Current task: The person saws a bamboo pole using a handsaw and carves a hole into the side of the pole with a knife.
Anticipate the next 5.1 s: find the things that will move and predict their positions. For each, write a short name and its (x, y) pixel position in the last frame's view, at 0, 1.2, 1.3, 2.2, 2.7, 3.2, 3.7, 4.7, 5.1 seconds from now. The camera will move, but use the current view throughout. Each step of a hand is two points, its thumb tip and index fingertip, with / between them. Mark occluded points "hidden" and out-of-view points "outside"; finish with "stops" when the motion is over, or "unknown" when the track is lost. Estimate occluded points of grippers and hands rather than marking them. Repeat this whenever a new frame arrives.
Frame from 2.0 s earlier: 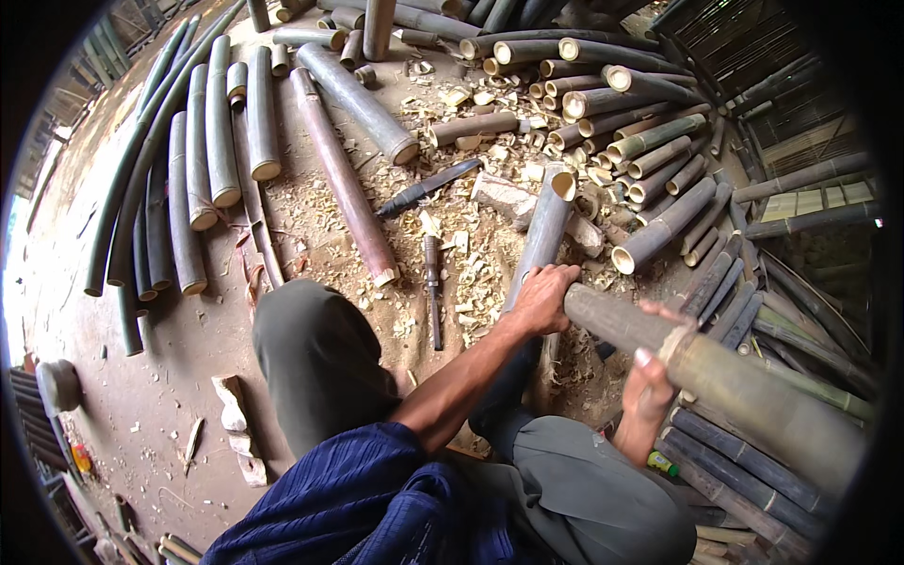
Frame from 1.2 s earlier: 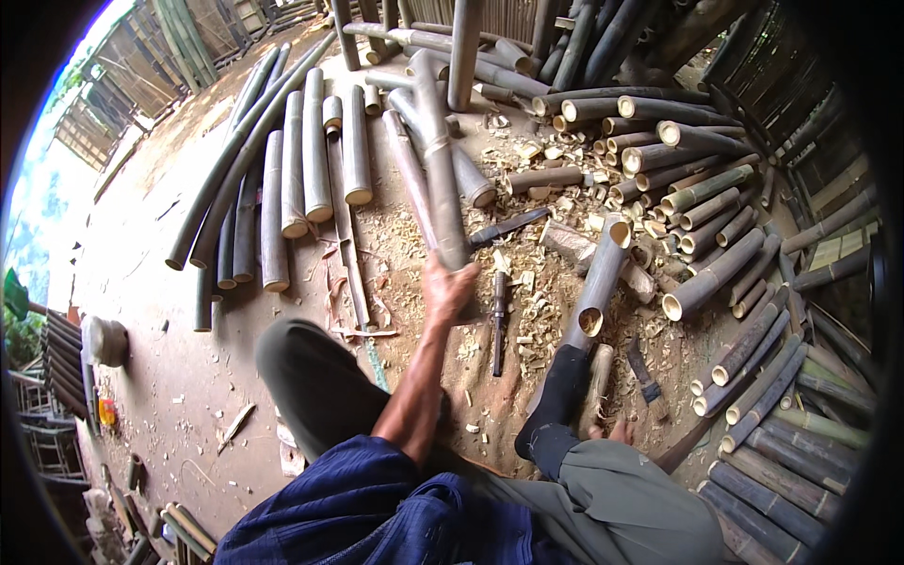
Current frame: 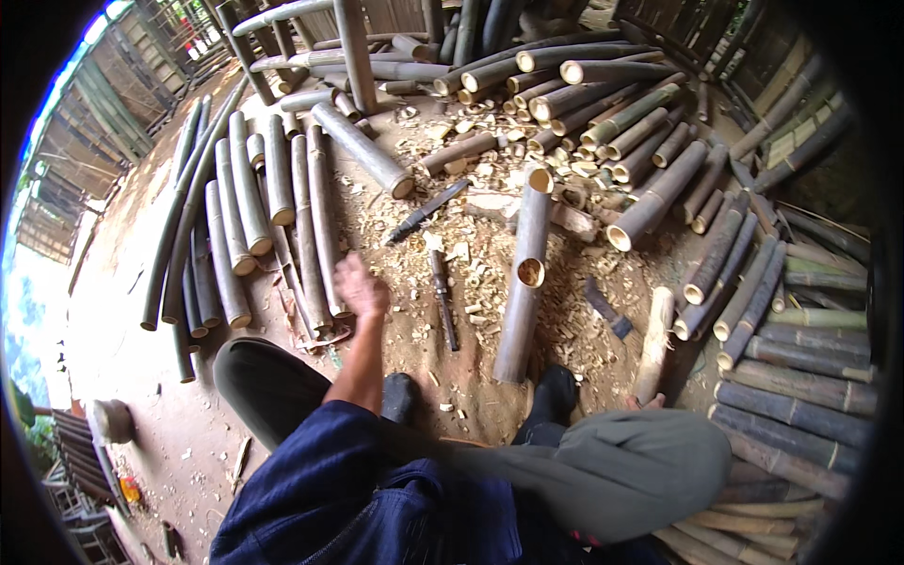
bamboo tube with side hole: (527, 275) (510, 211) (463, 172) (479, 269) (462, 251) (470, 258) stops
orange-handled handsaw: (675, 388) (675, 388) (675, 388) (675, 388) (675, 388) (675, 388) (672, 416) (704, 385) (635, 286)
wooden support block: (516, 210) (541, 220) (525, 216) (536, 248) (540, 270) stops
wooden club mallet: (654, 346) (663, 310) (663, 310) (663, 310) (663, 310) (640, 368) (681, 357) (688, 345) (688, 345)
left hand: (376, 276)/(359, 252) (519, 214)/(499, 201) (457, 166)/(442, 158) (438, 266)/(443, 269) (410, 233)/(425, 250) (419, 268)/(425, 269) (433, 286)/(434, 289) (550, 266)/(533, 230) (555, 249)/(532, 228)
right hand: (629, 414)/(654, 406) (567, 251)/(573, 208) (560, 265)/(567, 216) (535, 314)/(564, 293) (601, 386)/(617, 377) (603, 422)/(624, 416) (640, 408)/(651, 412) (644, 462)/(663, 452) (625, 376)/(628, 352)

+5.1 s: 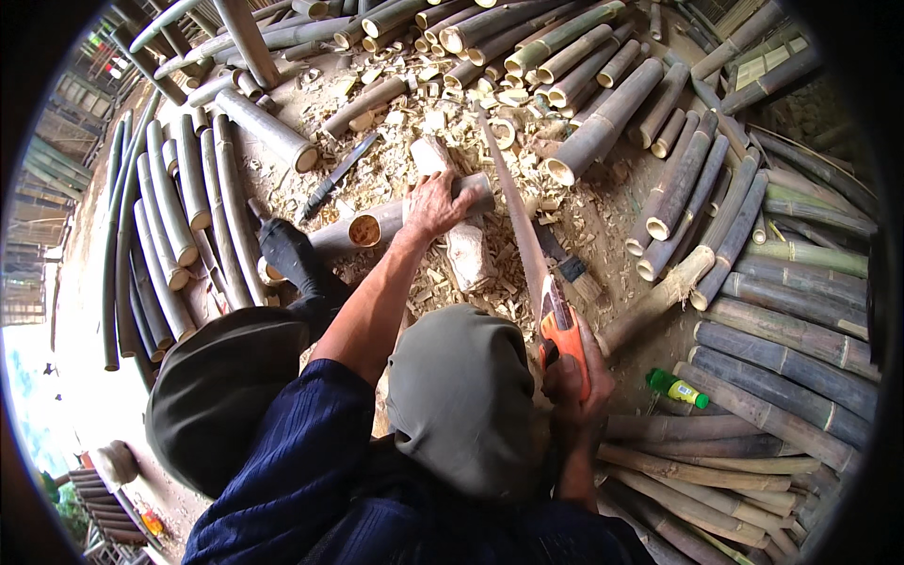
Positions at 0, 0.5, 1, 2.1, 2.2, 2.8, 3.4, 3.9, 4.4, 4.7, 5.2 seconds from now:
orange-handled handsaw: (537, 268) (523, 263) (508, 225) (500, 184) (511, 240) (519, 237) (504, 201) (517, 250) (535, 279) (520, 255) (530, 289)
left hand: (482, 195)/(456, 174) (485, 180)/(461, 187) (484, 183)/(459, 182) (484, 215)/(458, 172) (480, 217)/(455, 179) (474, 210)/(459, 171) (469, 211)/(459, 172) (461, 208)/(448, 169) (473, 209)/(459, 170) stops
right hand: (568, 354)/(574, 317) (560, 347)/(565, 319) (538, 288)/(547, 259) (519, 235)/(526, 210) (537, 300)/(539, 274) (547, 309)/(551, 281) (522, 256)/(531, 227) (539, 320)/(545, 295) (560, 351)/(564, 323) (542, 305)/(545, 277) (553, 341)/(558, 315)

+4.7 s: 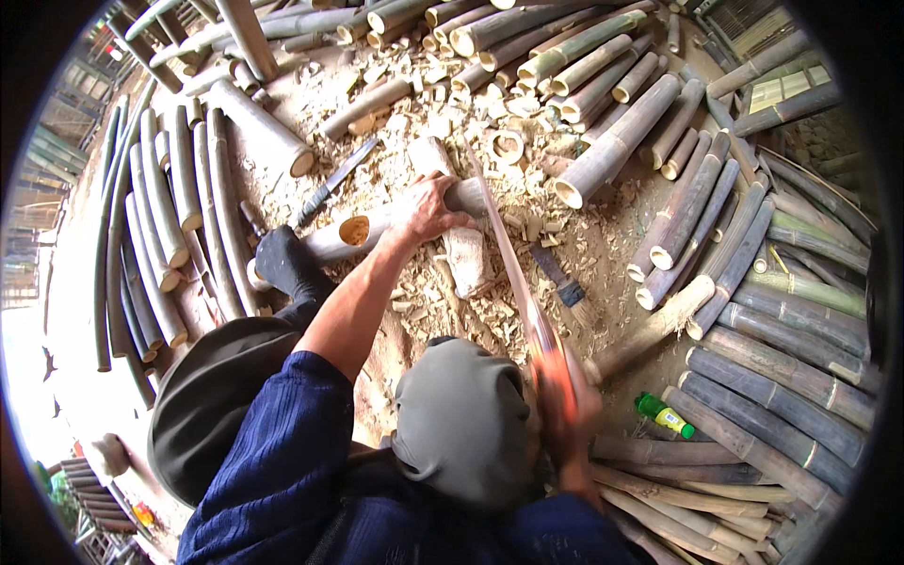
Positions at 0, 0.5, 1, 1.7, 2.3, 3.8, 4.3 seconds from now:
orange-handled handsaw: (525, 304) (534, 337) (532, 317) (510, 222) (508, 191) (529, 296) (519, 272)
right hand: (543, 345)/(548, 315) (551, 381)/(558, 352) (549, 382)/(552, 352) (521, 268)/(530, 240) (517, 221)/(522, 204) (549, 365)/(557, 331) (538, 336)/(548, 303)

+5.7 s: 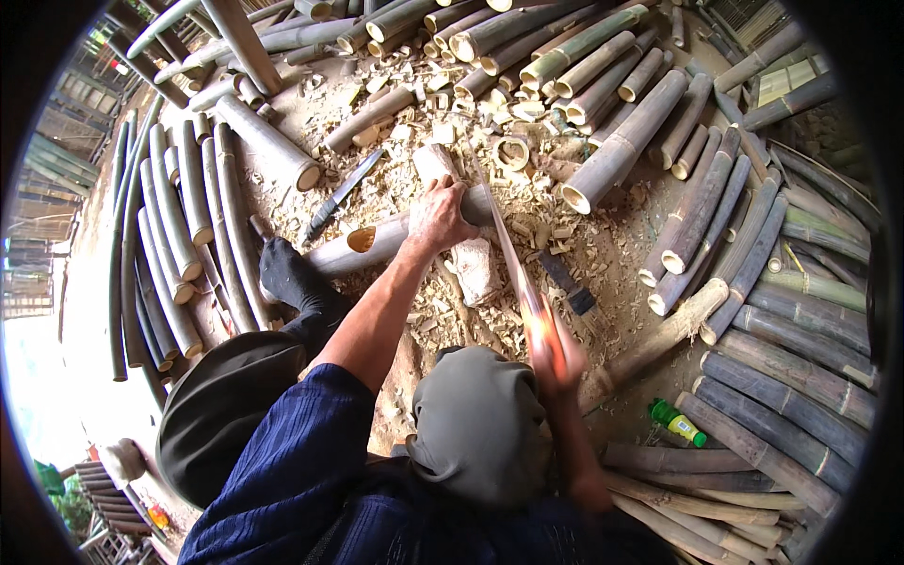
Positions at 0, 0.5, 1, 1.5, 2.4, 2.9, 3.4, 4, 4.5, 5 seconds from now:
orange-handled handsaw: (520, 280) (516, 294) (522, 280) (531, 314) (538, 317) (542, 332) (532, 312) (507, 217) (501, 223) (510, 247)
left hand: (468, 233)/(458, 195) (469, 232)/(452, 190) (478, 238)/(453, 183) (477, 230)/(451, 181) (473, 227)/(456, 180) (463, 228)/(447, 184) (473, 229)/(456, 191) (481, 229)/(458, 187) (470, 232)/(456, 186) (437, 238)/(420, 196)
right hand: (536, 337)/(540, 306) (538, 356)/(537, 333) (540, 339)/(543, 311) (550, 368)/(556, 337) (552, 373)/(559, 342) (542, 401)/(566, 360) (542, 367)/(558, 333) (514, 298)/(531, 265) (504, 295)/(521, 263) (515, 289)/(524, 262)

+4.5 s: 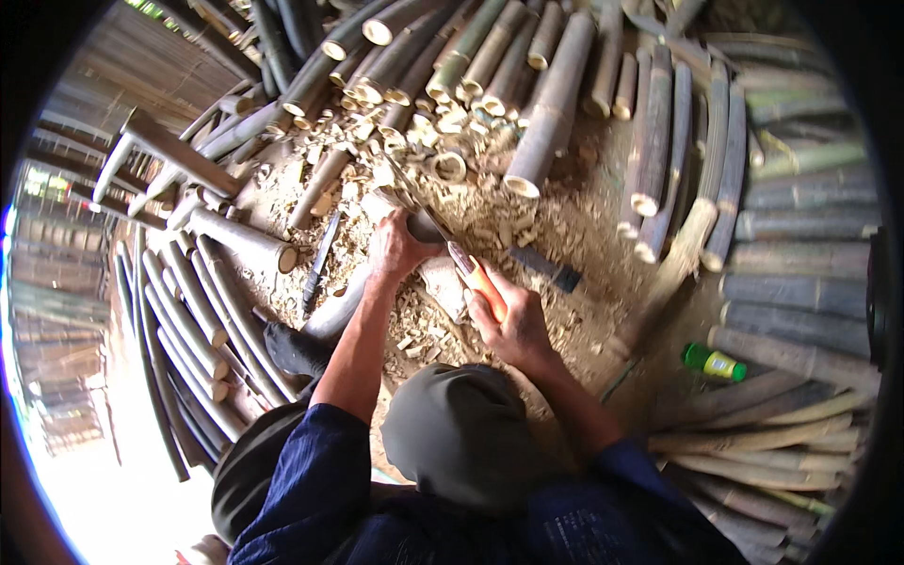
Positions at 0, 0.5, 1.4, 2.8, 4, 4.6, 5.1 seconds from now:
orange-handled handsaw: (446, 237) (462, 257) (441, 236) (455, 252) (513, 342) (447, 243) (493, 320)
left hand: (439, 252)/(412, 215) (415, 268)/(386, 236) (403, 275)/(385, 247) (408, 261)/(389, 238) (394, 277)/(377, 251) (392, 277)/(379, 251) (398, 272)/(376, 248)
right hand: (474, 303)/(481, 267) (480, 294)/(482, 265) (463, 301)/(471, 267) (472, 283)/(475, 257) (540, 389)/(543, 351) (480, 319)/(483, 282) (520, 384)/(528, 338)

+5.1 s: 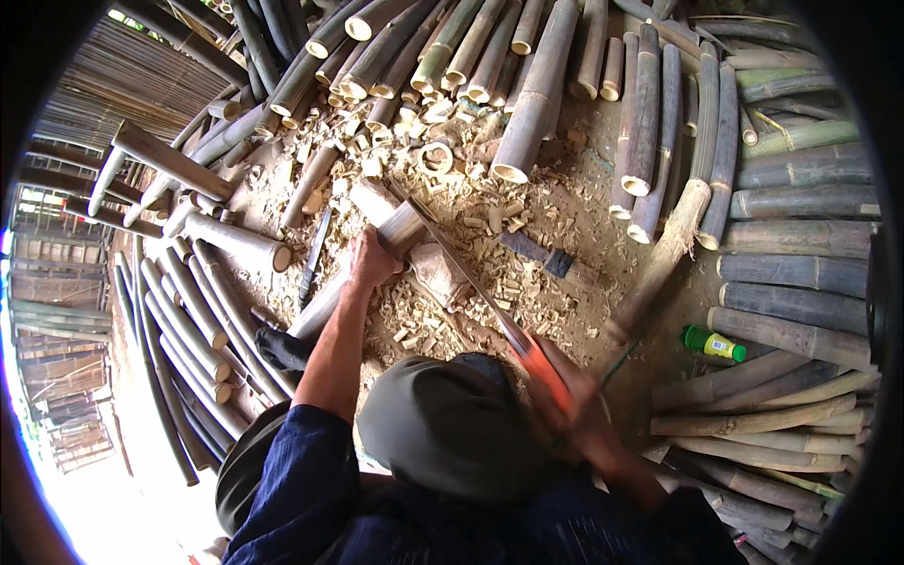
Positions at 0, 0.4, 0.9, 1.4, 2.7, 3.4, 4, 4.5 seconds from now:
orange-handled handsaw: (494, 307) (444, 251) (478, 292) (423, 217) (498, 305) (502, 309) (487, 284) (479, 262)
right hand: (522, 370)/(530, 324) (479, 318)/(480, 286) (505, 348)/(510, 302) (448, 268)/(451, 248) (519, 358)/(521, 320) (541, 367)/(542, 330) (524, 338)/(523, 304) (513, 317)/(510, 285)

